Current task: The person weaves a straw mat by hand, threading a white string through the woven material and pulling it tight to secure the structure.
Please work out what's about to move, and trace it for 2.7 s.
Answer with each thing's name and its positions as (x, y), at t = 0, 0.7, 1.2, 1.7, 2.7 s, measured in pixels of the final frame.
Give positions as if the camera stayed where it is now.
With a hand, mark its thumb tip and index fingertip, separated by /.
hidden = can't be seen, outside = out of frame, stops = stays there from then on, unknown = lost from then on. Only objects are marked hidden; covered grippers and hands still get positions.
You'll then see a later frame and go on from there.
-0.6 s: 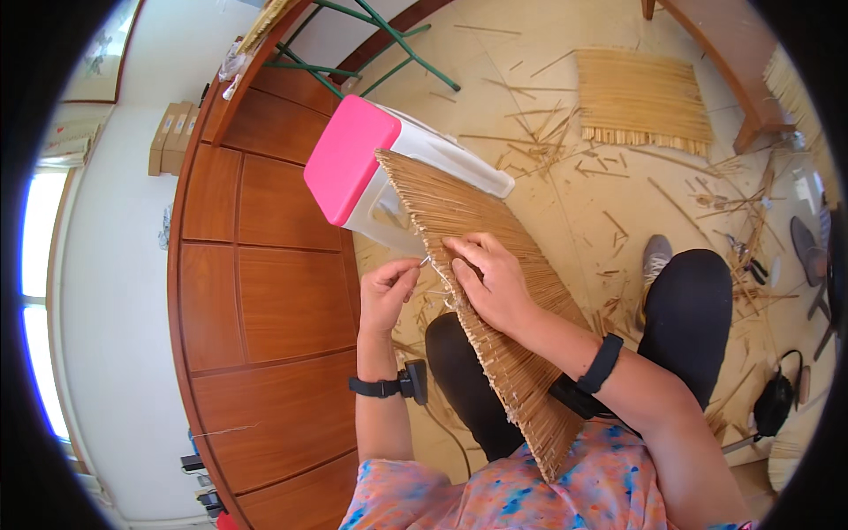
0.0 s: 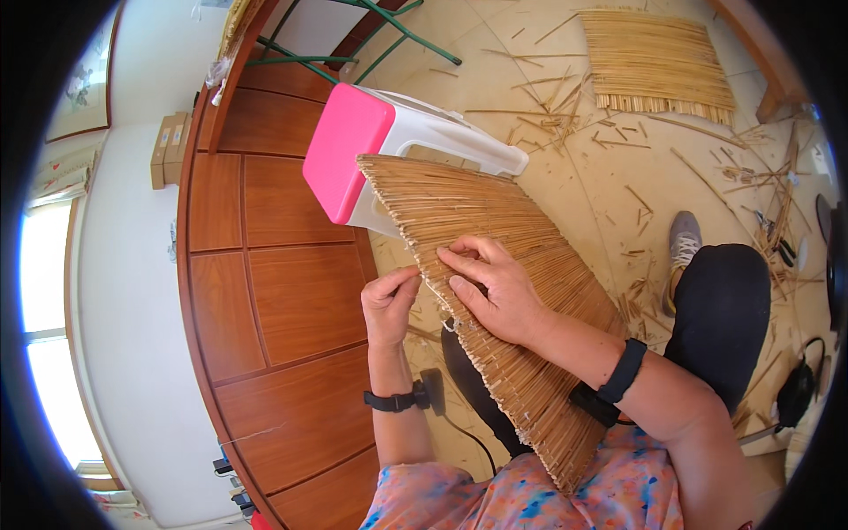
large woven straw mat: (510, 291) (510, 296) (506, 299) (515, 304) (360, 279)
needle with white string: (421, 270) (422, 281) (413, 261) (442, 231) hidden
left hand: (417, 279)/(417, 269) (416, 280)/(419, 275) (417, 271)/(404, 255) (426, 235)/(424, 229) (346, 364)/(338, 352)
right hand: (455, 284)/(445, 255) (454, 288)/(446, 254) (453, 292)/(446, 257) (452, 291)/(448, 254) (528, 483)/(511, 475)

